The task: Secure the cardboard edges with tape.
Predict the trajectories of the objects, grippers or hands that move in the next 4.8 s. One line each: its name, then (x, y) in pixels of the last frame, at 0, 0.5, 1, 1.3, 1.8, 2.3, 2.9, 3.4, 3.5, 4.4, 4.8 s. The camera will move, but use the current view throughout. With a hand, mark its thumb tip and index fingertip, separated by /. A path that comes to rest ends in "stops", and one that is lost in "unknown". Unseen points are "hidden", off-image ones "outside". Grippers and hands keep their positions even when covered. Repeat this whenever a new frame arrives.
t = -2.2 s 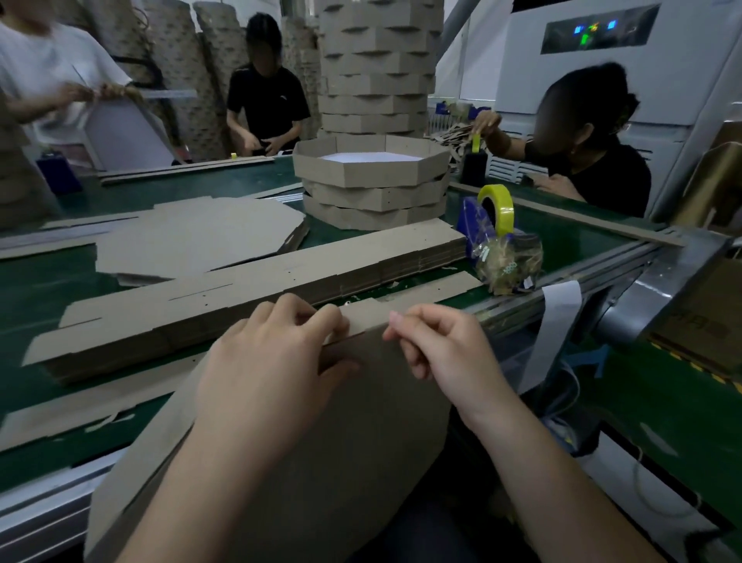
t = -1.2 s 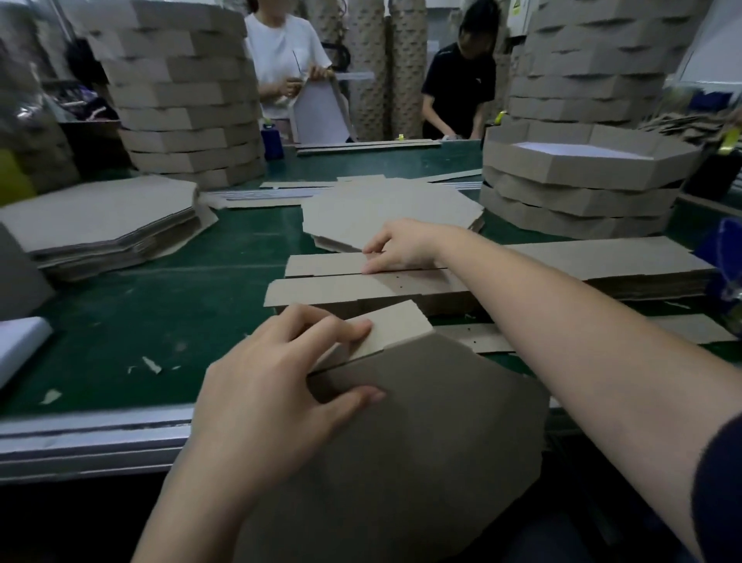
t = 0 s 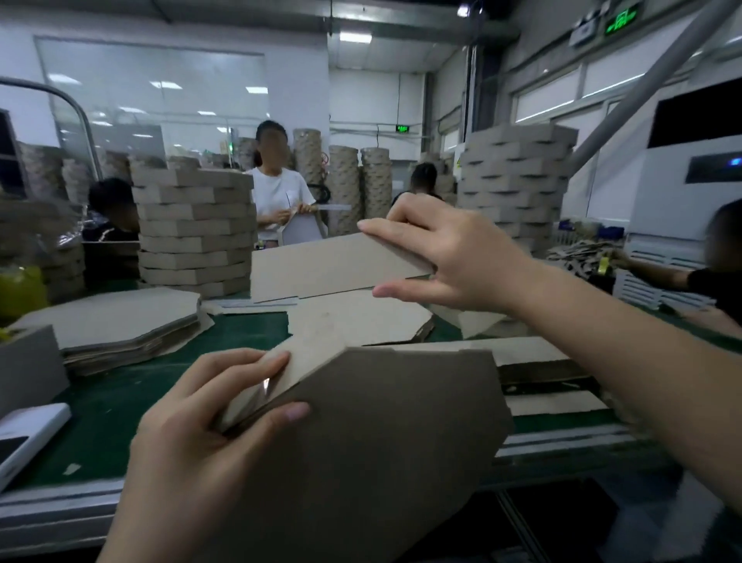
octagonal cardboard tray: (348, 459) (473, 464) (652, 519) (578, 526) (494, 549) (499, 522) (494, 516) (492, 507) (490, 505) (503, 510) (502, 506)
long cardboard strip: (400, 265) (615, 187) outside (678, 371) (557, 440) (546, 428) (530, 424) (528, 424) (526, 425) (544, 433) (560, 426)
left hand: (315, 416)/(299, 361) (374, 414)/(352, 329) (507, 481)/(483, 383) (471, 487)/(460, 401) (429, 519)/(417, 459) (495, 435)/(509, 414) (505, 468)/(504, 413) (505, 439)/(513, 416) (505, 439)/(511, 417) (516, 439)/(523, 428) (511, 430)/(519, 422)
right hand: (373, 283)/(367, 217) (577, 228)/(538, 117) outside (705, 394)/(649, 306) (578, 458)/(548, 393) (550, 442)/(530, 382) (542, 418)/(517, 390) (536, 417)/(505, 392) (534, 417)/(501, 392) (548, 416)/(518, 396) (651, 345)/(642, 354)

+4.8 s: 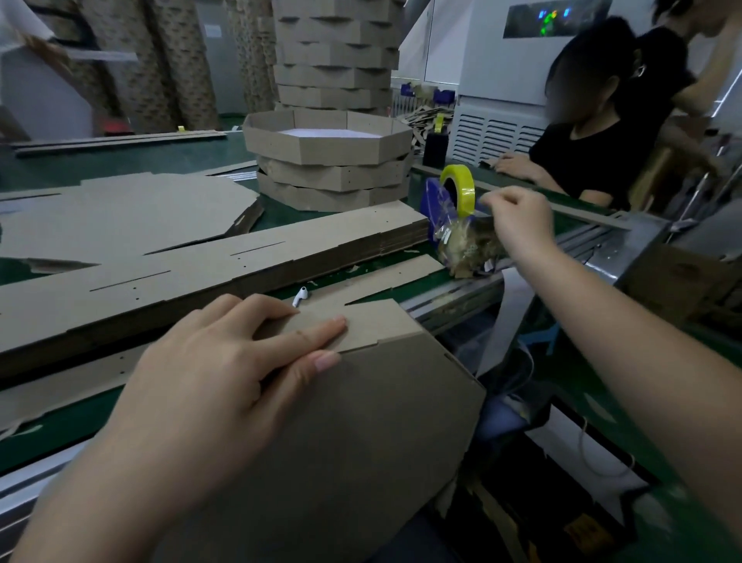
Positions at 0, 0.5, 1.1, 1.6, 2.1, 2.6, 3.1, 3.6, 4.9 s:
octagonal cardboard tray: (319, 453) (318, 450) (327, 440) (321, 454) (308, 469) (307, 473) (301, 486) (308, 471) (340, 430)
long cardboard strip: (388, 322) (395, 322) (402, 318) (401, 321) (390, 320) (395, 323) (394, 331) (397, 328) (444, 335)
clear tape piece: hidden hidden (480, 241) (463, 253) (342, 351) (355, 346) (356, 368) (362, 357) (431, 343)
left hand: (323, 348)/(342, 324) (328, 353)/(344, 326) (338, 345)/(349, 323) (339, 354)/(341, 344) (330, 356)/(335, 346) (326, 366)/(338, 343) (372, 340)/(342, 364) (385, 360)/(348, 363) (387, 367)/(361, 308)
right hand: (482, 195)/(473, 208) (478, 215)/(479, 213) (488, 245)/(488, 249) (468, 250)/(468, 253) (352, 350)/(342, 365) (353, 352)/(345, 386) (385, 386)/(335, 410) (417, 396)/(374, 425) (496, 205)/(488, 210)

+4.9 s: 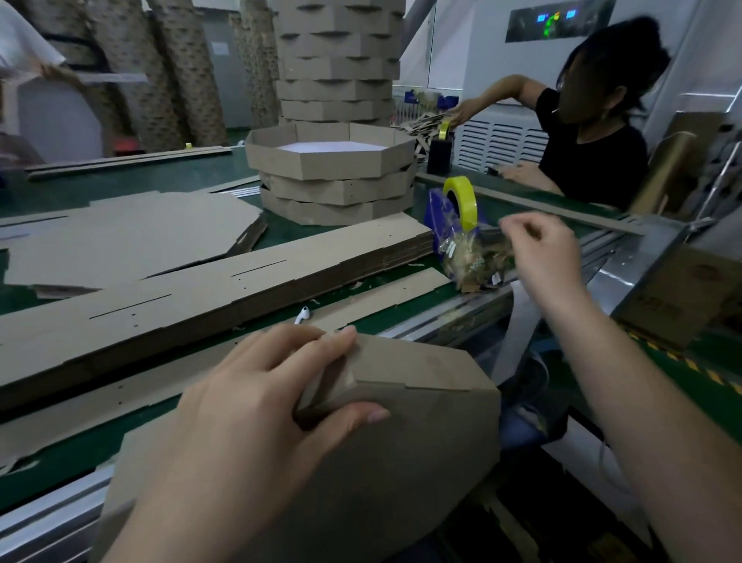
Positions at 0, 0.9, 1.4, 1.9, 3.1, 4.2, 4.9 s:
octagonal cardboard tray: (336, 476) (337, 464) (344, 460) (351, 463) (331, 469) (333, 467) (345, 459)
clear tape piece: (432, 377) (432, 371) (438, 368) (439, 368) (437, 374) (431, 374) (442, 364)
clear tape piece: hidden (494, 233) (493, 233) (494, 274) (358, 351) (356, 357) (356, 366)
left hand: (385, 408)/(359, 338) (385, 401)/(360, 333) (391, 400)/(365, 330) (374, 393)/(366, 329) (364, 403)/(339, 390) (365, 399)/(326, 396) (365, 398)/(367, 337)
right hand: (501, 219)/(493, 224) (506, 233)/(511, 239) (502, 244)/(510, 252) (498, 265)/(496, 271) (361, 352)/(384, 369) (343, 335)/(355, 349) (488, 218)/(496, 234)

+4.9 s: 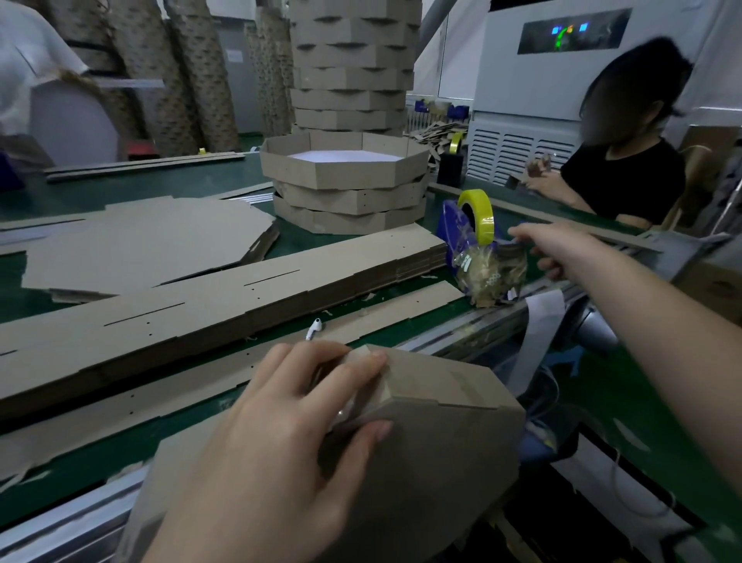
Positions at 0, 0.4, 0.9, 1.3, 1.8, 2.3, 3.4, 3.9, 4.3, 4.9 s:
octagonal cardboard tray: (365, 488) (366, 484) (365, 481) (363, 485) (354, 495) (358, 501) (346, 533) (374, 518) (328, 543) (327, 514)
long cardboard strip: (470, 387) (470, 385) (469, 380) (464, 381) (467, 387) (466, 393) (422, 412) (402, 373) (345, 407) (366, 385)
clear tape piece: hidden hidden (508, 250) (500, 282) (359, 363) (371, 363) hidden hidden hidden hidden
left hand: (387, 424)/(387, 358) (387, 422)/(385, 358) (386, 417)/(384, 354) (388, 418)/(373, 356) (398, 429)/(330, 385) (386, 438)/(372, 385) (391, 457)/(377, 409) (328, 464)/(340, 374) (367, 461)/(381, 393) (380, 427)/(391, 396)
right hand: (504, 233)/(512, 249) (498, 229)/(498, 229) (515, 255)/(521, 266) (505, 270)/(501, 275) (370, 350)/(384, 365) (363, 360)/(405, 376) (400, 474)/(367, 363) (467, 342)/(456, 367) (381, 382)/(384, 390) (402, 358)/(396, 377)

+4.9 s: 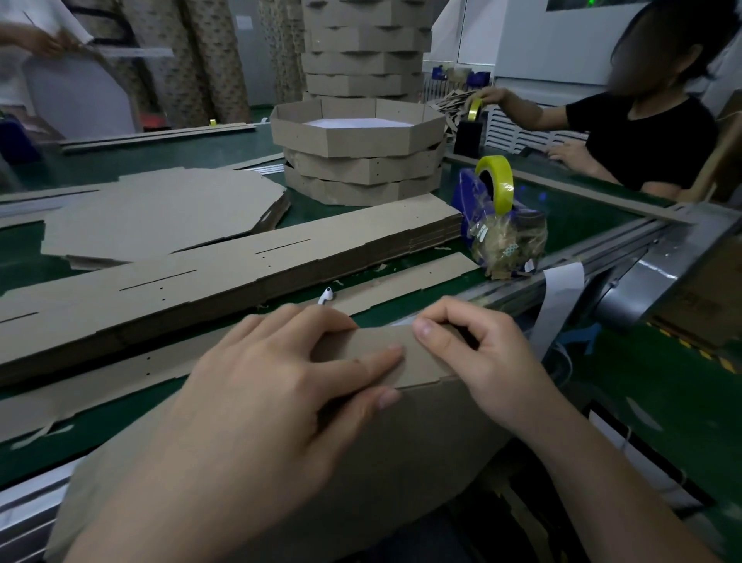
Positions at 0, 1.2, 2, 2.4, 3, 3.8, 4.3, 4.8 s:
octagonal cardboard tray: (336, 470) (315, 473) (337, 458) (341, 466) (330, 477) (335, 478) (340, 488) (352, 487)
long cardboard strip: (377, 348) (400, 345) (410, 336) (412, 341) (407, 347) (414, 343) (412, 345) (403, 361)
clear tape piece: hidden hidden (533, 241) (480, 274) (412, 358) (410, 372) (404, 366) (399, 361)
left hand: (391, 387)/(402, 360) (386, 368)/(396, 342) (392, 360)/(402, 333) (401, 373)/(400, 342) (392, 394)/(388, 355) (402, 364)/(402, 351) (425, 361)/(389, 379) (421, 404)/(361, 376)
right hand: (414, 323)/(407, 343) (522, 206)/(523, 206) (540, 242)/(543, 252) (483, 272)/(489, 274) (413, 383)/(416, 408) (412, 406)/(399, 426) (416, 404)/(408, 434) (425, 324)/(405, 309)

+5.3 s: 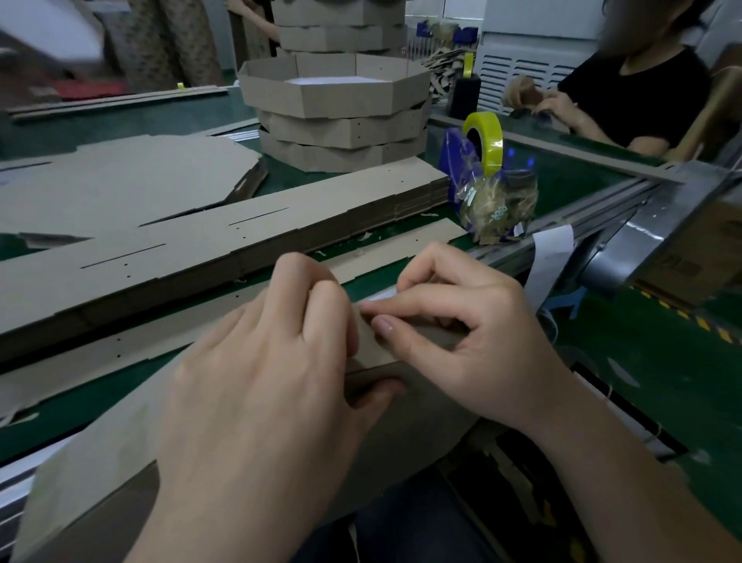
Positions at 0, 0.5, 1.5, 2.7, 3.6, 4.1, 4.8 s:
octagonal cardboard tray: (336, 464) (346, 461) (336, 458) (350, 461) (336, 425) (334, 424) (325, 428)
long cardboard strip: (369, 346) (375, 349) (370, 349) (330, 330) (380, 314) (385, 303) (380, 308)
left hand: (396, 399)/(333, 350) (402, 398)/(335, 357) (387, 396)/(335, 344) (300, 408)/(310, 309) (377, 345)/(380, 321) (378, 330)/(382, 314) (377, 333)/(380, 312)
right hand: (377, 309)/(369, 297) (373, 320)/(370, 324) (350, 297)/(365, 323) (458, 270)/(438, 290) (427, 266)/(394, 280) (507, 155)/(507, 175) (529, 187)/(533, 194)

